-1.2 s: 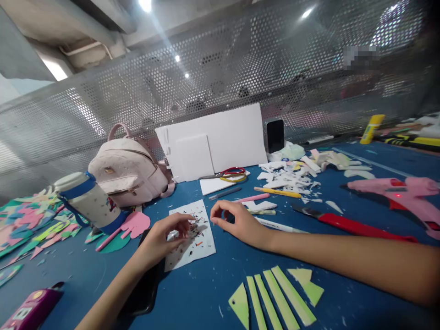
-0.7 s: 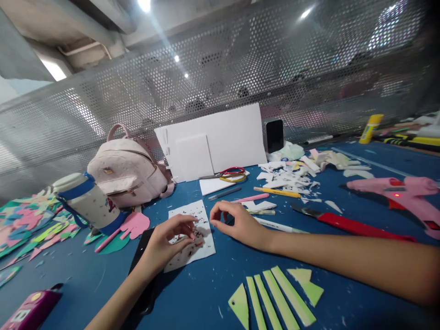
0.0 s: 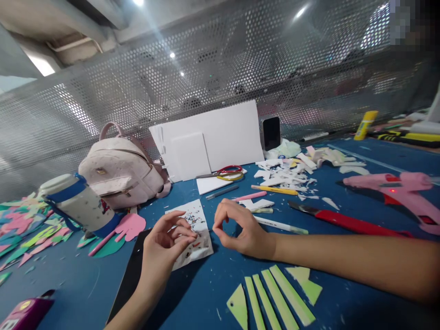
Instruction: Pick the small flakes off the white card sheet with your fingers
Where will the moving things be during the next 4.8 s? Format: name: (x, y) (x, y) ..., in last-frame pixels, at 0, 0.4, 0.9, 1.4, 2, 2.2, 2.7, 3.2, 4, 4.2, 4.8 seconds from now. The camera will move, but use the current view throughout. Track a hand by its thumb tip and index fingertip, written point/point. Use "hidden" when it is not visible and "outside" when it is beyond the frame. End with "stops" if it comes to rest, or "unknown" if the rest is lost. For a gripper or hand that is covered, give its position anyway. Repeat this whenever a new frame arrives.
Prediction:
left hand: (194, 234)/(183, 214) (195, 236)/(185, 216) (194, 235)/(185, 217) (195, 236)/(186, 218) (193, 236)/(185, 219) (192, 234)/(183, 218) (188, 234)/(179, 220) (193, 240)/(188, 228) (199, 245)/(198, 236) (199, 245)/(198, 236) (195, 241)/(195, 233)
right hand: (217, 228)/(220, 231) (216, 232)/(220, 235) (217, 228)/(220, 233) (216, 231)/(220, 234) (215, 231)/(219, 234) (215, 233)/(218, 236) (214, 231)/(218, 235) (213, 236)/(217, 238) (209, 244)/(210, 246) (209, 245)/(209, 246) (211, 238)/(211, 241)

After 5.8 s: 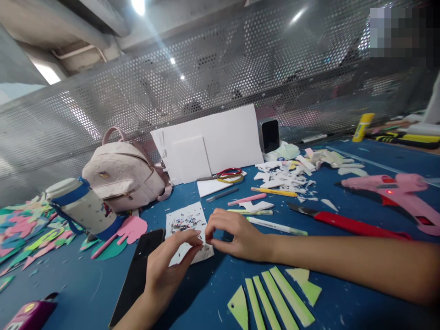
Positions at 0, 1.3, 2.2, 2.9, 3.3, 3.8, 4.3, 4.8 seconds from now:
left hand: (196, 244)/(197, 236) (191, 242)/(188, 227) (198, 251)/(197, 236) (184, 234)/(186, 227) (185, 234)/(191, 234) (183, 239)/(189, 244) stops
right hand: (211, 240)/(210, 243) (213, 239)/(215, 243) (210, 250)/(211, 251) (211, 233)/(211, 237) (212, 224)/(212, 228) (214, 230)/(211, 233) stops

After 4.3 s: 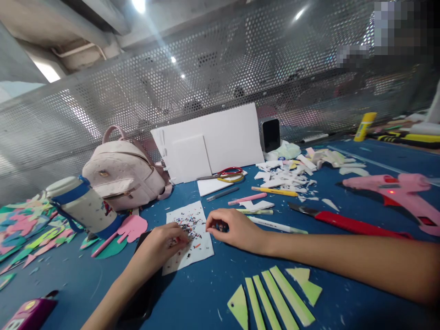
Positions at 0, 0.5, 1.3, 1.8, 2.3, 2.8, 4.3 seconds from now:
small dark flake: hidden hidden (194, 236) (190, 234) (189, 236) (188, 237) (182, 231)
left hand: (184, 242)/(189, 245) (185, 241)/(190, 244) (192, 237)/(191, 239) (190, 232)/(185, 225) (188, 233)/(183, 225) (188, 235)/(184, 226) (180, 229)/(178, 224)
right hand: (211, 231)/(209, 232) (212, 228)/(209, 230) (212, 221)/(212, 225) (216, 219)/(218, 224) (217, 217)/(218, 221) (217, 216)/(218, 220) (214, 219)/(216, 224)

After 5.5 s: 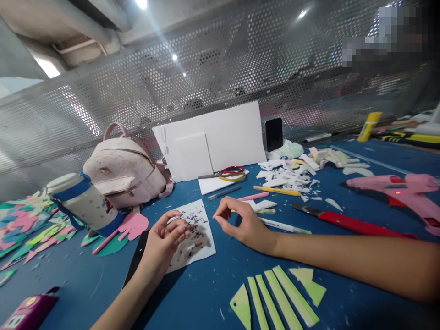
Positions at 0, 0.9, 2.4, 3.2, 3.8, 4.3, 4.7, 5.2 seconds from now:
small dark flake: (186, 226) (186, 231) (201, 247) (201, 245) (206, 247) (206, 248) (206, 246) (206, 243)
left hand: (185, 225)/(179, 216) (186, 229)/(179, 219) (200, 242)/(190, 228) (201, 241)/(190, 226) (205, 244)/(198, 233) (205, 242)/(200, 234) stops
right hand: (218, 218)/(219, 222) (217, 219)/(220, 223) (213, 237)/(217, 241) (213, 234)/(217, 240) (213, 244)/(213, 250) (209, 250)/(212, 249) (211, 246)/(211, 247) (212, 242)/(212, 244)

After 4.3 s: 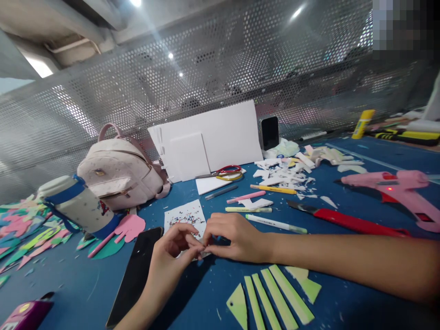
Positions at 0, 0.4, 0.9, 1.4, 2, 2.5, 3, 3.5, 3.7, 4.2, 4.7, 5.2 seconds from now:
left hand: (202, 242)/(196, 235) (205, 242)/(196, 231) (203, 240)/(196, 231) (205, 242)/(197, 229) (213, 264)/(212, 267) (201, 242)/(198, 235) (196, 235)/(188, 221) (195, 236)/(187, 222) (194, 236)/(184, 221) (192, 236)/(183, 221) stops
right hand: (206, 250)/(209, 249) (207, 246)/(207, 247) (208, 243)/(209, 244) (207, 242)/(205, 244) (213, 228)/(209, 227) (212, 227)/(203, 231) (214, 221)/(209, 225) (218, 219)/(211, 223) stops

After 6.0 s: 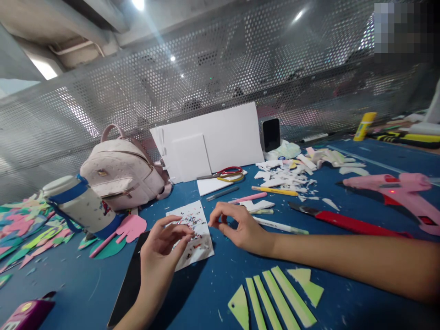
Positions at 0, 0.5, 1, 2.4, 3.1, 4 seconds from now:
left hand: (190, 233)/(180, 220) (198, 241)/(193, 229) (200, 242)/(197, 231) (203, 243)/(201, 242) (190, 233)/(192, 237) (184, 228)/(187, 231)
right hand: (218, 224)/(212, 228) (210, 245)/(202, 243) (207, 244)/(208, 246) (210, 238)/(209, 240) (214, 229)/(206, 231) (209, 224)/(208, 227)

